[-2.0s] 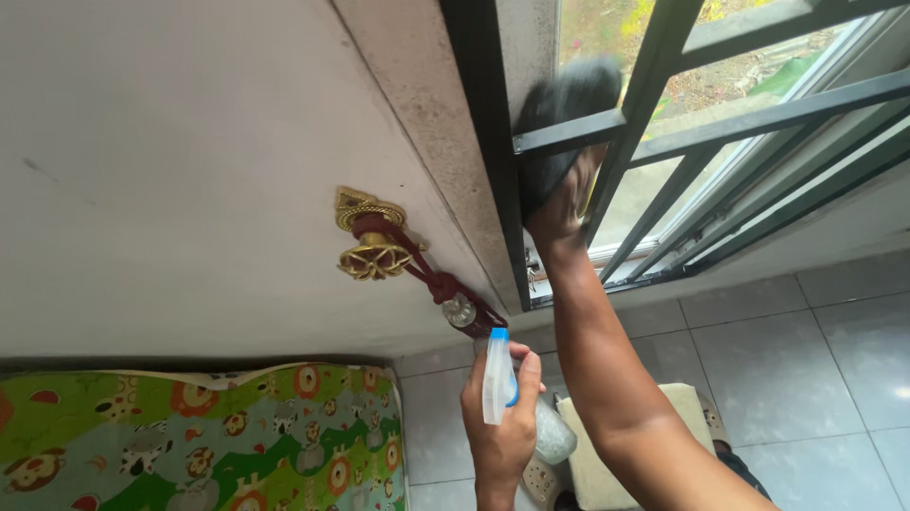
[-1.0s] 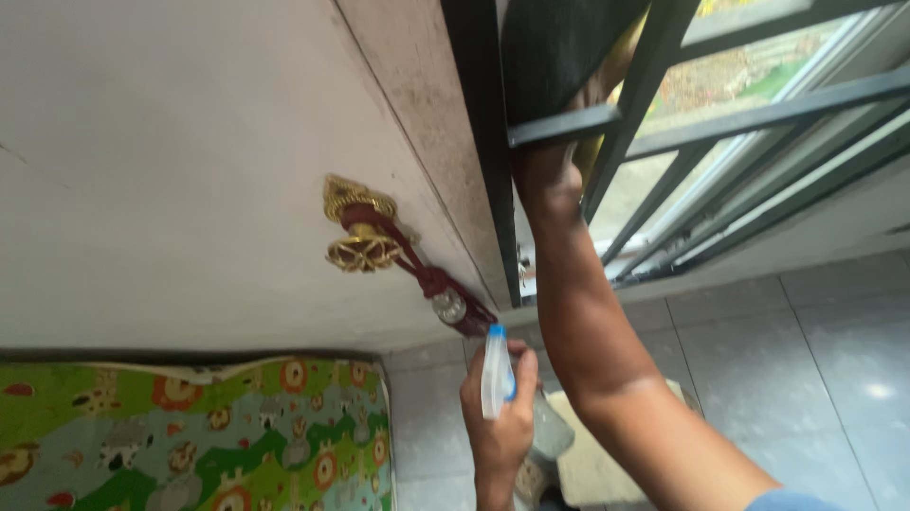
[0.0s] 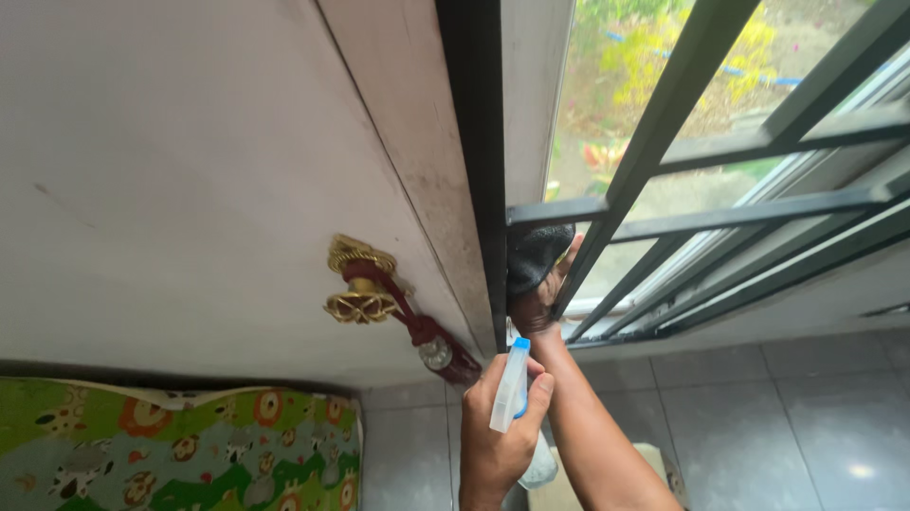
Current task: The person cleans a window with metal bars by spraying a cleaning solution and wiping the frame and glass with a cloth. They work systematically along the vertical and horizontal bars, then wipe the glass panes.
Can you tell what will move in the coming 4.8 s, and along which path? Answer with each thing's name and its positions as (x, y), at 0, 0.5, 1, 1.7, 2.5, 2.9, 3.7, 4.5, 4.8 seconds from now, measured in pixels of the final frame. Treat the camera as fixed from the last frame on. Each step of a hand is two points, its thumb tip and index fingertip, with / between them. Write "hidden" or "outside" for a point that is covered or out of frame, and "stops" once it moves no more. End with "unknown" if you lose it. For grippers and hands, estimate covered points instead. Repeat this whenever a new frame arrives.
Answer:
clear spray bottle with blue nozzle: (518, 409) (518, 425) (527, 426) (516, 433) (510, 426) (508, 430) (510, 436) (513, 438) (520, 438)
dark gray cleaning cloth: (537, 255) (548, 242) (550, 247) (564, 220) (537, 250) (528, 276) (540, 273) (543, 246) (525, 277)
left hand: (548, 378)/(538, 377) (545, 395)/(536, 395) (555, 397)/(546, 396) (541, 404)/(535, 405) (535, 403)/(527, 403) (531, 402)/(523, 402) (531, 401)/(525, 399) (533, 406)/(527, 405) (542, 407)/(536, 403)
right hand: (504, 264)/(501, 252) (513, 254)/(516, 235) (509, 257)/(518, 235) (513, 249)/(536, 228) (504, 266)/(511, 237) (506, 282)/(517, 248) (494, 289)/(498, 255) (496, 281)/(496, 257) (476, 305)/(492, 262)

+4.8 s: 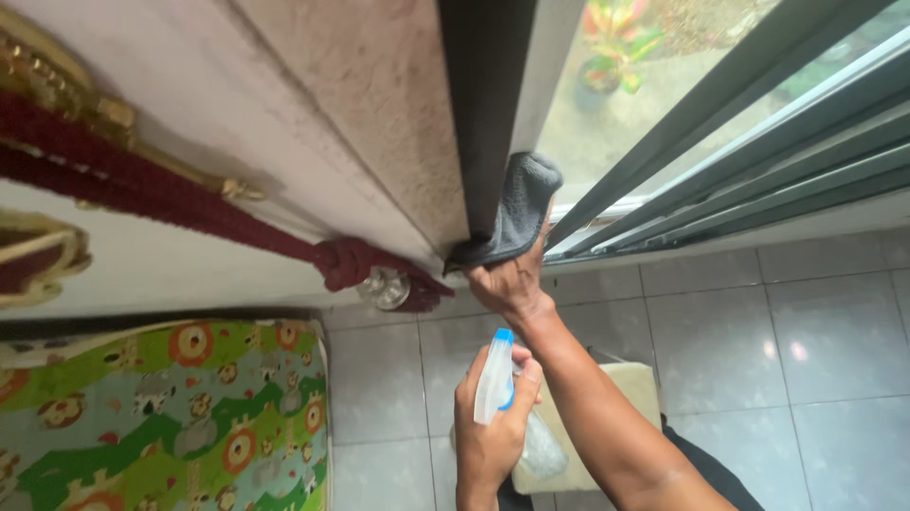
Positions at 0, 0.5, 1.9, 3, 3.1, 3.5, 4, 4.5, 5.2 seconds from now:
dark gray cleaning cloth: (518, 210) (509, 209) (487, 210) (486, 207) (488, 202) (506, 180) (523, 180) (513, 197) (530, 176)
left hand: (535, 366)/(528, 359) (530, 367)/(522, 364) (524, 369)/(517, 362) (522, 369)/(516, 364) (520, 371)/(514, 365) (518, 376)/(512, 371) (516, 377)/(511, 376) (518, 378)/(513, 378) (533, 377)/(524, 374)
right hand: (457, 245)/(476, 192) (463, 244)/(472, 206) (445, 231)/(456, 201) (448, 237)/(449, 228) (461, 239)/(457, 243) (494, 196)/(481, 191) (504, 200)/(493, 204) (499, 206)/(485, 214) (504, 168)/(493, 164)

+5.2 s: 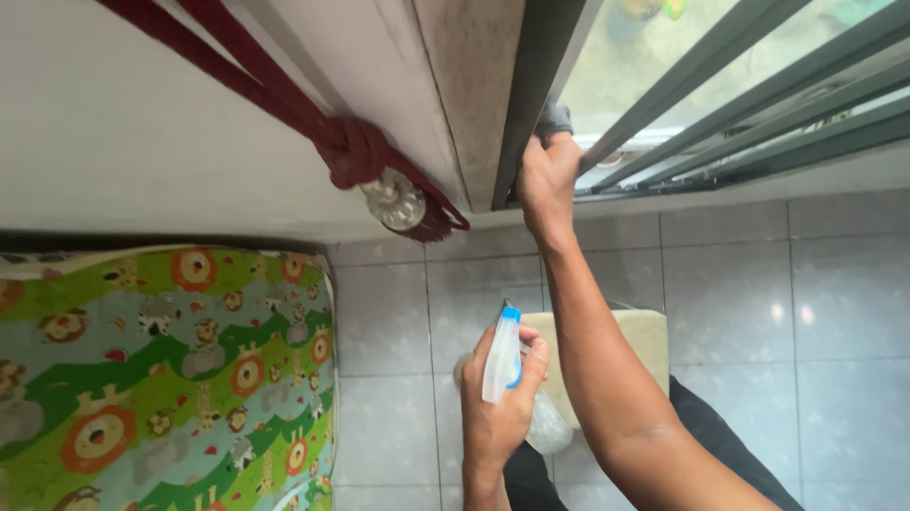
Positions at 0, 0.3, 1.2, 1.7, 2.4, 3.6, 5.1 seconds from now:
clear spray bottle with blue nozzle: (518, 379) (531, 394) (519, 393) (520, 414) (528, 453) (509, 397) (508, 399)
dark gray cleaning cloth: (553, 122) (570, 107) (573, 83) (567, 111) (555, 135) (531, 179) (552, 150)
left hand: (543, 345)/(534, 341) (560, 356)/(551, 348) (550, 358)/(540, 350) (553, 368)/(539, 358) (562, 401)/(549, 384) (532, 364)/(525, 360) (532, 367)/(527, 363)
right hand: (524, 111)/(511, 105) (538, 100)/(530, 81) (547, 97)/(525, 90) (539, 124)/(524, 110) (532, 123)/(511, 115) (516, 197)/(508, 189) (522, 163)/(520, 149)

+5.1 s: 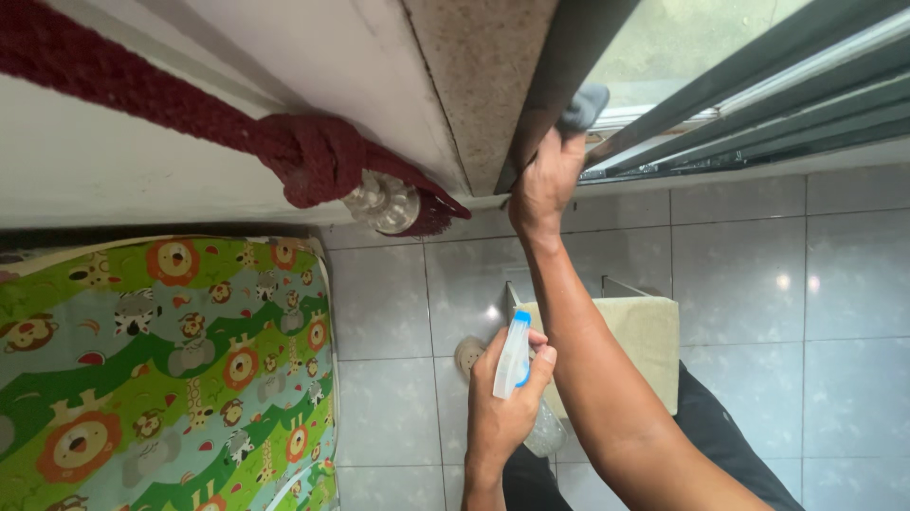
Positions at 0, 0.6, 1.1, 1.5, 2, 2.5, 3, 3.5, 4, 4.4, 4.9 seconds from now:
clear spray bottle with blue nozzle: (522, 382) (523, 377) (525, 380) (520, 377) (514, 383) (512, 379) (508, 383) (523, 340) (587, 384) (504, 357) (485, 371)
dark gray cleaning cloth: (580, 111) (554, 152) (522, 157) (515, 136) (508, 131) (526, 128) (523, 143) (545, 250) (587, 293) (521, 245) (508, 167)
left hand: (549, 350)/(543, 345) (546, 349)/(539, 344) (549, 349)/(541, 347) (547, 349)/(540, 344) (537, 351)/(531, 347) (534, 350)/(527, 348) (531, 354)/(524, 352) (546, 328)/(523, 296) (610, 377)/(606, 361) (524, 336)/(514, 316) (503, 349)/(498, 332)
right hand: (545, 124)/(544, 108) (539, 159)/(535, 158) (520, 141)/(510, 157) (495, 142)/(491, 159) (508, 139)/(495, 140) (516, 154)/(505, 150) (524, 162)/(520, 150) (601, 298)/(597, 277) (604, 293)/(593, 282) (537, 250)/(529, 238) (497, 177)/(494, 176)

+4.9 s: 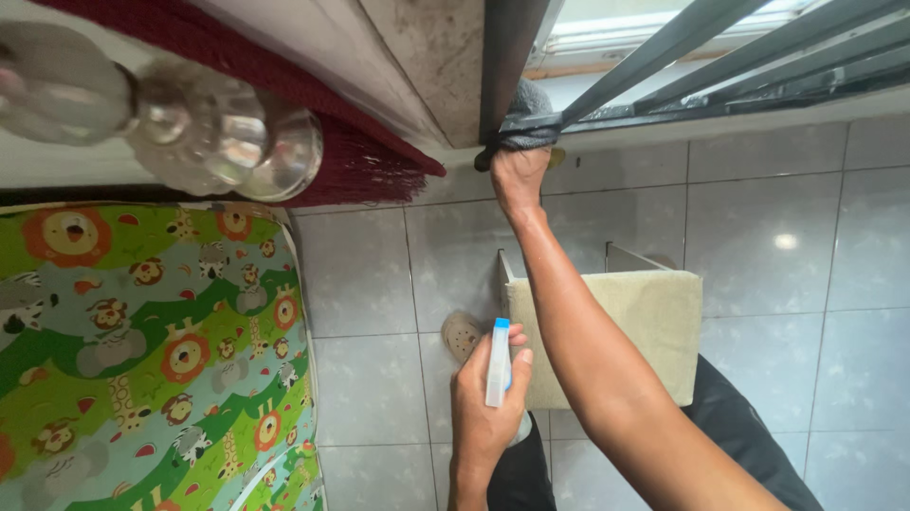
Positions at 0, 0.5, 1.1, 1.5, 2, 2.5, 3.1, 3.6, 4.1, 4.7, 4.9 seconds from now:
clear spray bottle with blue nozzle: (502, 379) (507, 374) (515, 374) (508, 367) (507, 347) (503, 345) stops
dark gray cleaning cloth: (523, 119) (517, 168) (551, 57) (552, 174) (541, 97) (543, 92) (541, 100) (541, 99) (547, 105) (543, 102) (540, 102)
left hand: (523, 353)/(517, 330) (530, 350)/(525, 329) (538, 352)/(533, 328) (533, 343)/(527, 320) (530, 327)/(526, 307) (527, 325)/(524, 306) (524, 322)/(520, 300) stops
right hand: (509, 132)/(505, 131) (515, 175)/(505, 160) (532, 97)/(517, 77) (553, 194)/(548, 167) (511, 142)/(508, 143) (512, 142)/(510, 139) (514, 139)/(505, 124) (508, 141)/(508, 126) (515, 149)/(511, 140) (509, 151)/(507, 142) (514, 150)/(512, 148)

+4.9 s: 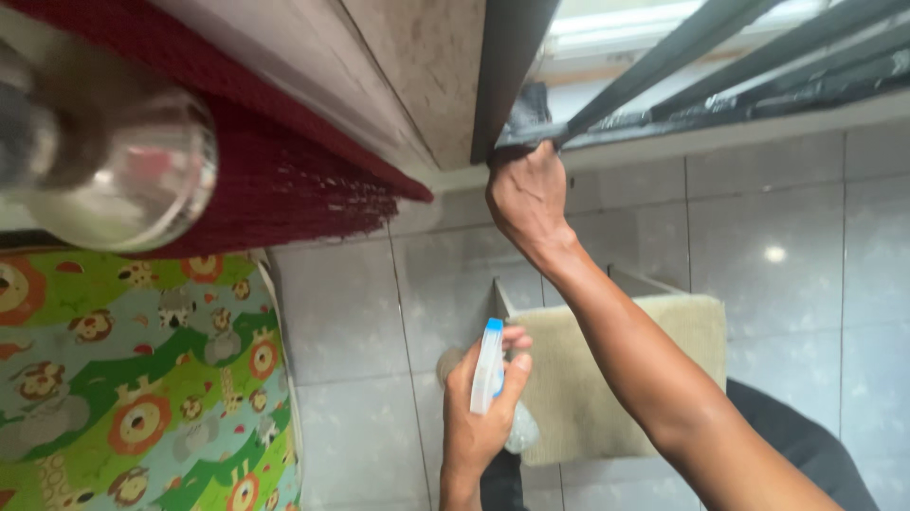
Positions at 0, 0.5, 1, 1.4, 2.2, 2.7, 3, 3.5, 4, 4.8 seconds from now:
clear spray bottle with blue nozzle: (498, 385) (503, 388) (505, 389) (503, 389) (511, 406) (505, 405) (503, 407) (504, 409) (504, 409) (525, 402)
dark gray cleaning cloth: (528, 114) (515, 96) (535, 108) (523, 104) (513, 132) (522, 106) (516, 99) (515, 102) (494, 141) (541, 129)
left hand: (524, 357)/(519, 332) (530, 363)/(527, 340) (533, 364)/(529, 342) (531, 361)/(526, 337) (539, 380)/(533, 353) (531, 379)/(524, 351) (528, 381)/(522, 352) (531, 382)/(524, 353) (531, 379)/(522, 349) (553, 372)/(547, 345)
right hand: (502, 166)/(500, 163) (501, 154)/(495, 146) (501, 156)/(499, 150) (499, 149)/(497, 117) (498, 169)/(506, 154) (498, 161)/(495, 139) (496, 157)/(480, 111) (494, 163)/(477, 115) (494, 204)/(489, 184) (521, 171)/(518, 146)

